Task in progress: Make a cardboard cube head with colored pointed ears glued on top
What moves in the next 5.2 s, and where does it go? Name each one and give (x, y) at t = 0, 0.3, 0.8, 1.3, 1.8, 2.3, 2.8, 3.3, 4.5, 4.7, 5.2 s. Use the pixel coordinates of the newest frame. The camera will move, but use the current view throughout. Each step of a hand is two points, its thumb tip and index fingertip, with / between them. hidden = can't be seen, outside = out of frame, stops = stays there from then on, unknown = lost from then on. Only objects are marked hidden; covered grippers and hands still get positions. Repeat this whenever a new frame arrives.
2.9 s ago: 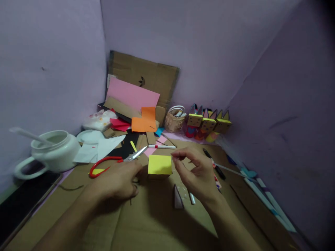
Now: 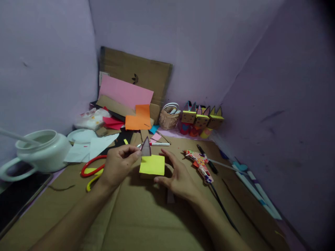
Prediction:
cardboard cube with yellow top: (152, 168) (155, 166) (157, 164) (171, 154) (170, 155) (154, 155) (158, 171) stops
pointed pink and cardboard ear: (146, 148) (142, 145) (136, 140) hidden hidden hidden hidden hidden (136, 157) (136, 157) hidden
left hand: (142, 152)/(140, 154) (138, 149)/(136, 151) (134, 147)/(132, 148) unknown
right hand: (154, 180)/(160, 150) (157, 173)/(158, 151) (164, 165)/(160, 150) (174, 154)/(164, 153) (170, 158)/(161, 151) (168, 159)/(159, 156) (170, 159)/(161, 153) (164, 170)/(162, 153) (164, 169)/(163, 156) (164, 171)/(163, 158) (165, 168)/(164, 153)

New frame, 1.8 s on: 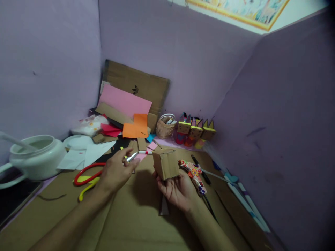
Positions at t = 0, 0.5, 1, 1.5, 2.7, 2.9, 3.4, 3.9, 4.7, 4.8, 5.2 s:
cardboard cube with yellow top: (166, 165) (151, 164) (155, 181) (155, 181) (156, 182) (156, 183) (156, 182) (147, 178) (144, 185) (145, 185) (146, 187)
left hand: (138, 160)/(134, 151) (149, 166)/(147, 155) (156, 175)/(152, 162) (155, 177)/(152, 164) (156, 177)/(152, 165) (156, 179)/(153, 167) (155, 177)/(152, 163) (152, 179)/(149, 158) (150, 184)/(148, 162) (150, 183)/(148, 162) (152, 188)/(150, 166)
right hand: (166, 167)/(158, 161) (165, 168)/(156, 165) (166, 168)/(158, 162) (160, 180)/(159, 162) (160, 179)/(160, 165) (160, 180)/(160, 167) (161, 178)/(160, 162) (158, 179)/(156, 175) (159, 187)/(154, 191) (159, 188)/(154, 193) (160, 188)/(155, 188)

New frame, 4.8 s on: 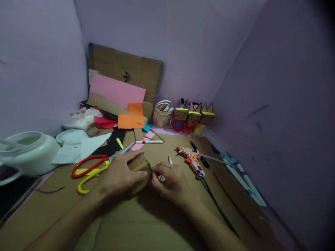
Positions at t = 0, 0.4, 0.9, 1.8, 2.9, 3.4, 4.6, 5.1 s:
cardboard cube with yellow top: (140, 173) (141, 175) (142, 173) (150, 168) (149, 167) (151, 163) (149, 164) (150, 165)
left hand: (145, 171)/(143, 151) (148, 176)/(146, 155) (150, 173)/(146, 153) (151, 164)/(147, 151) (146, 164)/(145, 160) (144, 162)/(143, 160) (147, 157)/(144, 147) (149, 161)/(144, 152)
right hand: (154, 175)/(150, 179) (155, 175)/(150, 175) (157, 173)/(152, 178) (152, 169)/(149, 157) (159, 162)/(154, 164) (162, 163)/(161, 164) (154, 159)/(153, 149) (154, 161)/(156, 150)

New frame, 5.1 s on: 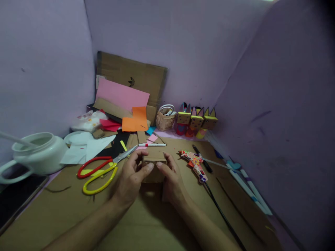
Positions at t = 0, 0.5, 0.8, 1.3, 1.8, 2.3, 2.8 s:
cardboard cube with yellow top: (153, 168) (154, 168) (153, 169) (153, 174) (154, 174) (159, 170) (160, 177)
left hand: (152, 163)/(147, 154) (153, 165)/(147, 156) (153, 164)/(146, 156) (150, 159)/(148, 158) (152, 162)/(150, 156) (151, 164)/(150, 162) (145, 172)/(143, 181)
right hand: (158, 164)/(159, 153) (158, 165)/(159, 154) (157, 163)/(158, 154) (156, 164)/(154, 155) (157, 165)/(156, 154) (158, 168)/(160, 152) (155, 177)/(157, 157)

